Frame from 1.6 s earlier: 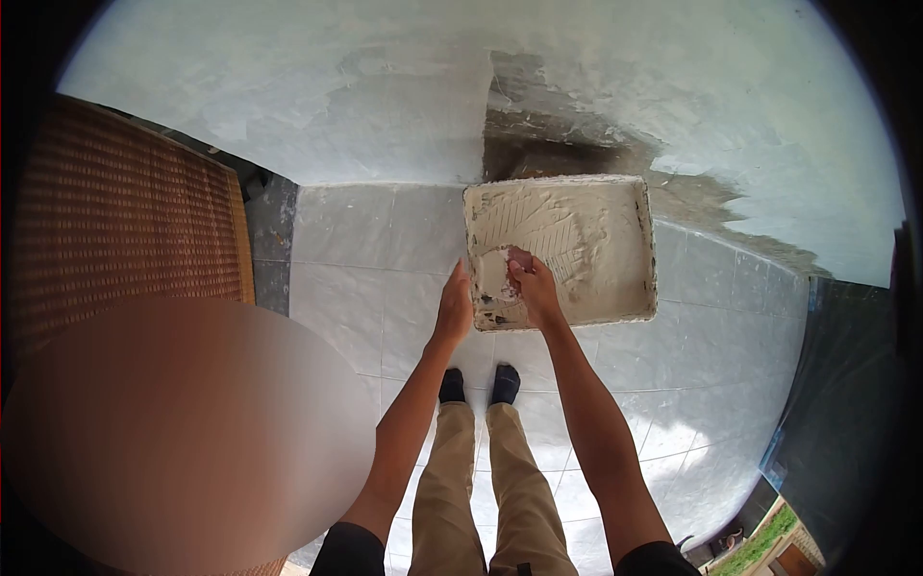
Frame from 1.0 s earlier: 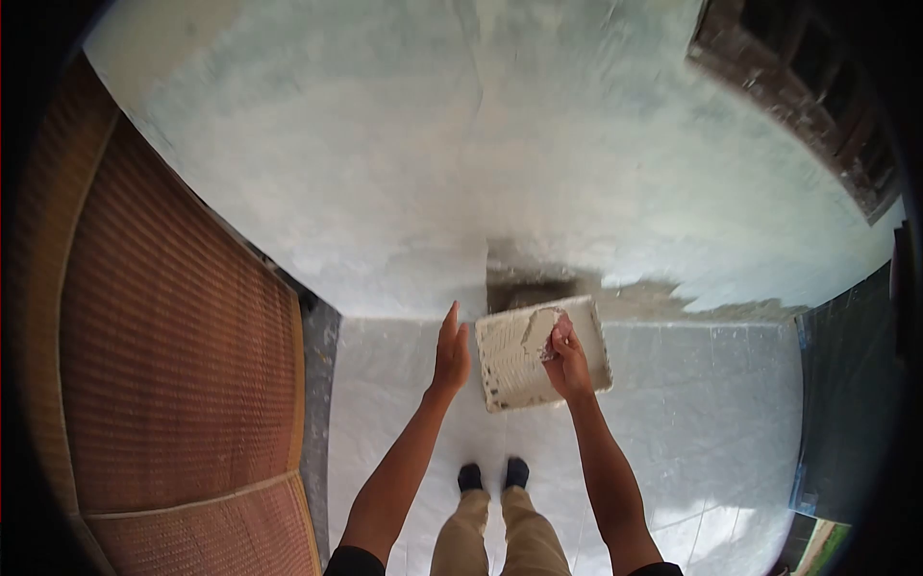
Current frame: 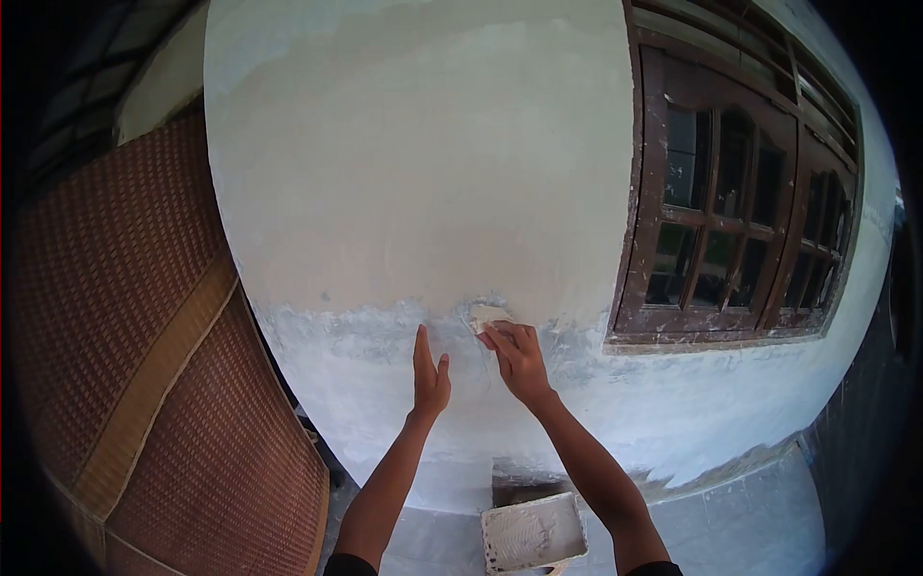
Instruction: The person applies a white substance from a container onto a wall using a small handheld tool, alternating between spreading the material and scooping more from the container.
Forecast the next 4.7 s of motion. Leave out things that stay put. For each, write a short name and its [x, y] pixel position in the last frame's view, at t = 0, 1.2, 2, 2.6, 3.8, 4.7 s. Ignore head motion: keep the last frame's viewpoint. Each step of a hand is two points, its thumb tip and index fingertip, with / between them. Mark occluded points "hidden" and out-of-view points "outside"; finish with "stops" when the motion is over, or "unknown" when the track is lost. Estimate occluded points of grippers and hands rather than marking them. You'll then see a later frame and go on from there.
small reddish plastic putty scraper: [490, 323] [478, 320] [490, 353] [491, 321] [541, 315] [564, 326]
right hand: [503, 344]/[492, 327] [483, 344]/[472, 320] [494, 365]/[482, 350] [497, 326]/[503, 319] [547, 314]/[552, 312] [571, 326]/[575, 326]

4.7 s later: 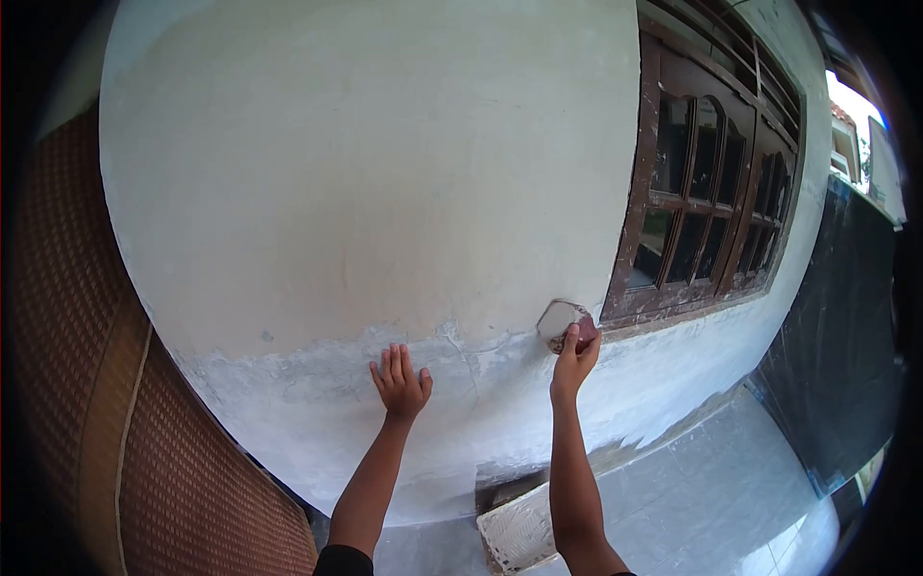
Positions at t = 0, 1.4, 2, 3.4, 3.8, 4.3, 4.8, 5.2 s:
small reddish plastic putty scraper: [567, 325] [534, 327] [577, 317] [514, 296] [540, 283] [506, 319] [490, 330] [532, 320]
right hand: [577, 325]/[577, 323] [554, 322]/[557, 318] [586, 315]/[587, 311] [529, 294]/[529, 286] [552, 280]/[551, 271] [520, 320]/[527, 313] [499, 331]/[506, 323] [542, 320]/[544, 316]

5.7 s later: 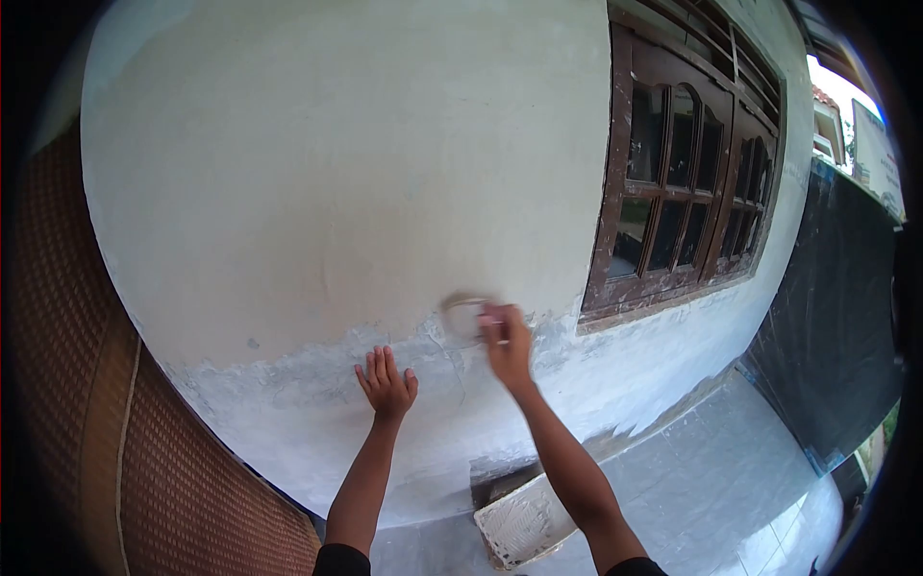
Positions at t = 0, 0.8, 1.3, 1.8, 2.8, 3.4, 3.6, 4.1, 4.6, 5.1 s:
small reddish plastic putty scraper: [473, 320] [584, 302] [587, 309] [603, 308] [575, 380] [576, 482] [572, 503] [550, 518] [516, 502] [511, 508]
right hand: [486, 318]/[487, 310] [590, 301]/[592, 297] [590, 310]/[591, 304] [612, 305]/[615, 302] [586, 376]/[585, 369] [582, 474]/[582, 474] [577, 497]/[577, 496] [553, 515]/[556, 511] [520, 504]/[518, 501] [514, 510]/[512, 507]

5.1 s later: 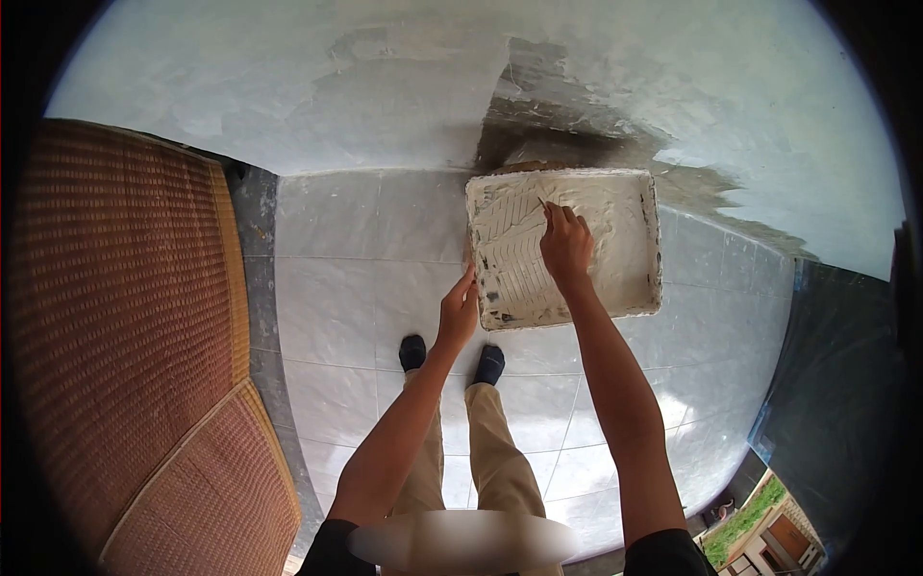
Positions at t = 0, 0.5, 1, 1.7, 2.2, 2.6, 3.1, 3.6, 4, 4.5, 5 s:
small reddish plastic putty scraper: [548, 207] [487, 275] [541, 197] [499, 247] [541, 269] [738, 210] hidden hidden hidden hidden hidden
left hand: [473, 285]/[469, 261] [472, 282]/[473, 265] [470, 283]/[474, 264] [468, 283]/[474, 265] [452, 266]/[450, 242] [378, 55]/outside unknown
right hand: [551, 215]/[550, 207] [500, 272]/[491, 260] [551, 207]/[543, 194] [507, 242]/[509, 232] [550, 260]/[540, 248] [777, 236]/[751, 139] unknown

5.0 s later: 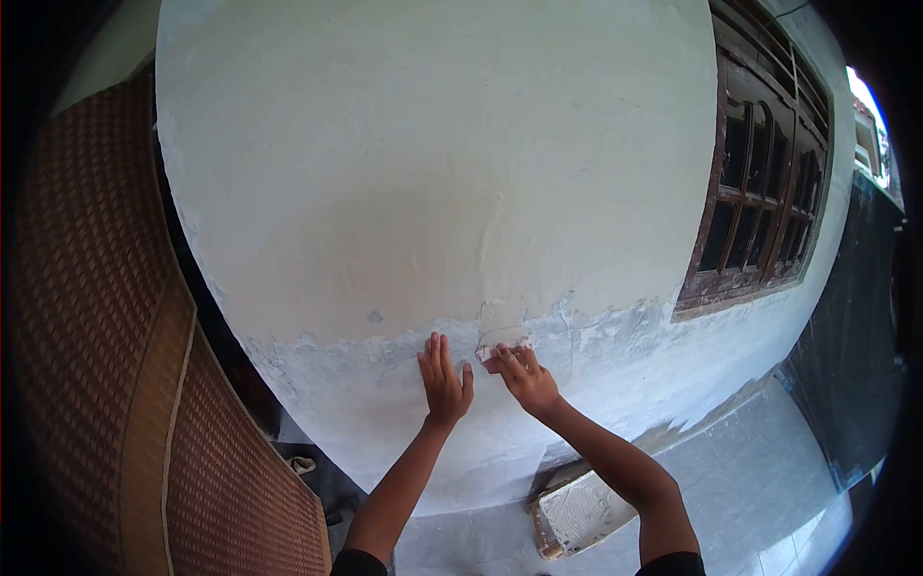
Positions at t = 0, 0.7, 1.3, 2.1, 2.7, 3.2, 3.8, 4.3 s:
small reddish plastic putty scraper: [499, 354] [514, 352] [561, 308] [524, 316] [574, 313] [602, 308] [571, 308] [515, 322]
right hand: [512, 369]/[497, 351] [528, 371]/[523, 359] [570, 305]/[572, 301] [533, 314]/[540, 311] [583, 313]/[588, 312] [612, 310]/[613, 309] [580, 310]/[584, 310] [526, 324]/[529, 314]

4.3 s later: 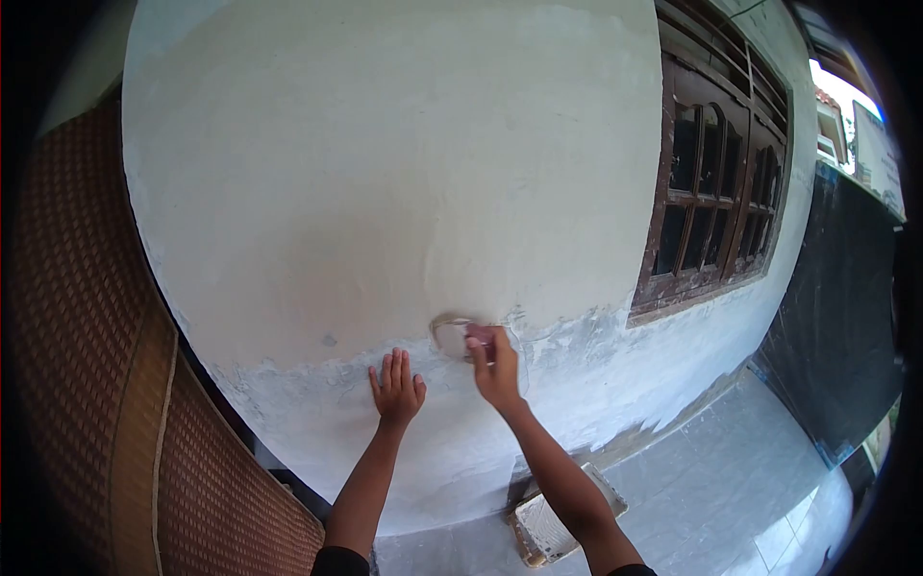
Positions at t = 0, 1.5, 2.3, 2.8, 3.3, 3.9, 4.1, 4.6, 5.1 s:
small reddish plastic putty scraper: [463, 338] [515, 327] [579, 319] [569, 316] [583, 314] [523, 322] [579, 319] [566, 314] [597, 310]
right hand: [473, 340]/[476, 330] [526, 326]/[528, 325] [591, 319]/[590, 321] [580, 314]/[580, 316] [590, 312]/[589, 312] [533, 324]/[535, 320] [589, 317]/[588, 317] [576, 314]/[573, 310] [607, 311]/[605, 311]

